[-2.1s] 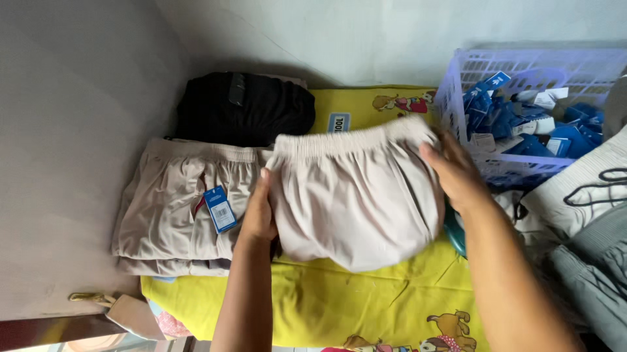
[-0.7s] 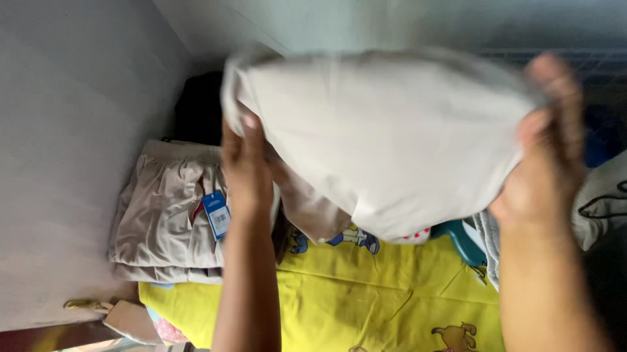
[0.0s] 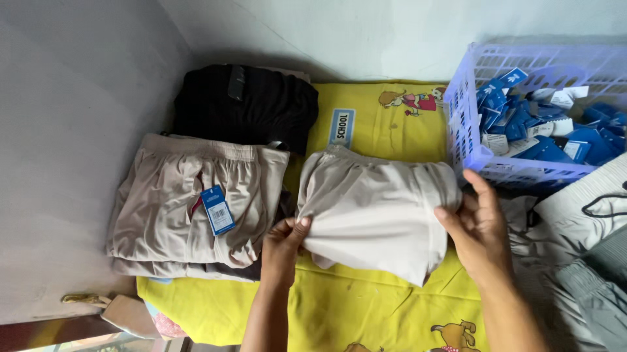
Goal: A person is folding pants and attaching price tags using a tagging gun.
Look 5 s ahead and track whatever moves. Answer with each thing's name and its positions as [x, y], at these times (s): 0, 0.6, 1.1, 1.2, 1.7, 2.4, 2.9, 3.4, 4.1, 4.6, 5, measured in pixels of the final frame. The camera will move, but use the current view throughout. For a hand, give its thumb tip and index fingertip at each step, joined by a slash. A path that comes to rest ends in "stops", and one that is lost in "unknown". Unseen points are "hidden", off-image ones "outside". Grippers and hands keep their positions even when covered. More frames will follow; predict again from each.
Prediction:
beige elastic-waist shorts: [375, 213] [379, 250] [393, 70] [410, 40] [365, 202] [362, 206] [369, 219] [367, 240] [376, 248] [381, 245] [376, 242]
left hand: [309, 223]/[308, 233] [334, 214]/[329, 212] [279, 41]/[277, 42] [253, 2]/outside [289, 235]/[296, 217] [298, 272]/[298, 239] [307, 314]/[324, 298] [301, 351]/[322, 313] outside/[323, 340] [314, 342]/[327, 324] [284, 251]/[281, 261]
right hand: [440, 217]/[463, 177] [410, 265]/[418, 260] [481, 36]/outside outside [434, 314]/[400, 282] [396, 312]/[399, 276] [472, 343]/[452, 343] [436, 294]/[445, 317] [453, 278]/[457, 271] outside/[419, 347] [473, 264]/[465, 264]

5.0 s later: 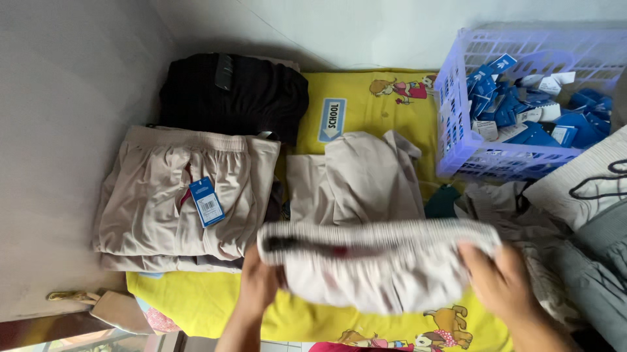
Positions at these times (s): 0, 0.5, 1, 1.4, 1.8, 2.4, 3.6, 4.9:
beige elastic-waist shorts: [370, 230] [359, 200] stops
left hand: [278, 242]/[275, 252] [313, 234]/[292, 198] [351, 216]/[353, 210] [352, 202]/[347, 207] [354, 193]/[359, 198] [356, 203]/[353, 194] [358, 203]/[360, 197] [351, 207]/[347, 194]
right hand: [465, 249]/[458, 249] [413, 214]/[431, 179] [376, 231]/[379, 226] [370, 239]/[356, 224] [366, 202]/[360, 172] [365, 197]/[365, 183] [479, 116]/[483, 125] [367, 203]/[364, 193]

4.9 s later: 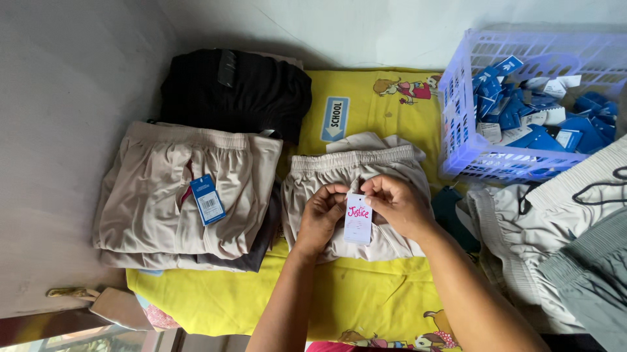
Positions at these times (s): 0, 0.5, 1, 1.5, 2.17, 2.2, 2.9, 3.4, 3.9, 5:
white Justice price tag: [359, 218] [358, 218] [373, 217] [365, 216] [357, 216] [359, 216] [352, 216] [352, 216] [352, 216] [352, 223]
teal tagging gun: [455, 219] [455, 219] [455, 219] [455, 219] [450, 207] [451, 207] [462, 215] [447, 219] [385, 210] [372, 223]
left hand: [352, 209]/[348, 195] [360, 214]/[353, 198] [355, 207]/[348, 207] [351, 207]/[357, 210] [350, 210]/[350, 206] [351, 209]/[351, 206] [346, 207]/[344, 205] [348, 207]/[346, 204] [350, 207]/[347, 202] [351, 216]/[331, 211]
right hand: [368, 205]/[365, 195] [363, 208]/[359, 200] [382, 211]/[377, 205] [363, 205]/[360, 185] [444, 228]/[452, 212] [443, 229]/[454, 212] [470, 242]/[471, 215] [441, 242]/[437, 221] [372, 230]/[377, 226] [366, 237]/[367, 223]

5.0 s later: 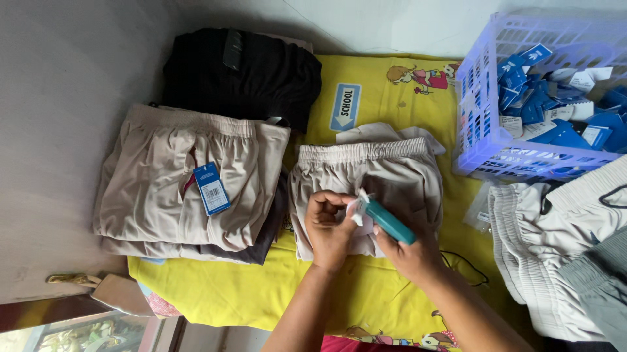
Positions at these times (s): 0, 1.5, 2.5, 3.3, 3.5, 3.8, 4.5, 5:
white Justice price tag: [361, 217] [362, 213] [369, 212] [369, 218] [367, 209] [372, 205] [351, 197] [363, 202]
teal tagging gun: [386, 220] [379, 234] [385, 236] [396, 229] [394, 225] [398, 227] [399, 228] [467, 201]
left hand: [360, 209]/[339, 204] [362, 209]/[362, 207] [369, 212]/[369, 199] [372, 218]/[378, 206] [372, 226]/[372, 200] [375, 217]/[379, 200] [352, 205]/[354, 209] [335, 209]/[333, 188]
right hand: [376, 232]/[377, 217] [370, 238]/[383, 219] [378, 234]/[386, 220] [386, 226]/[387, 217] [379, 225]/[383, 217] [385, 224]/[387, 222] [389, 225]/[391, 222] [466, 220]/[487, 192]

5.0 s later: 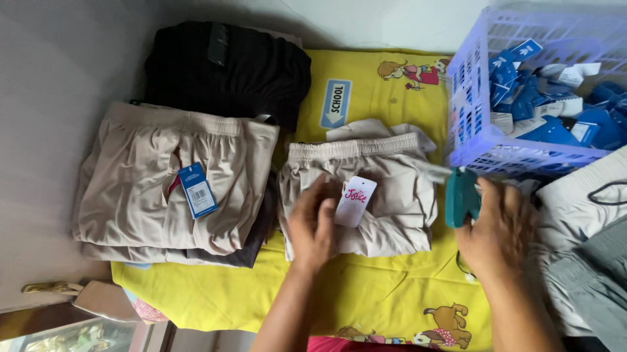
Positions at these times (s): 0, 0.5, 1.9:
beige elastic-waist shorts: [358, 191] [360, 189] [181, 177]
white Justice price tag: [355, 201] [355, 201] [193, 174]
left hand: [327, 208]/[325, 185] [317, 227]/[303, 229] [87, 205]/[73, 201]
right hand: [460, 216]/[481, 188] [444, 232]/[445, 214] [204, 212]/[235, 187]

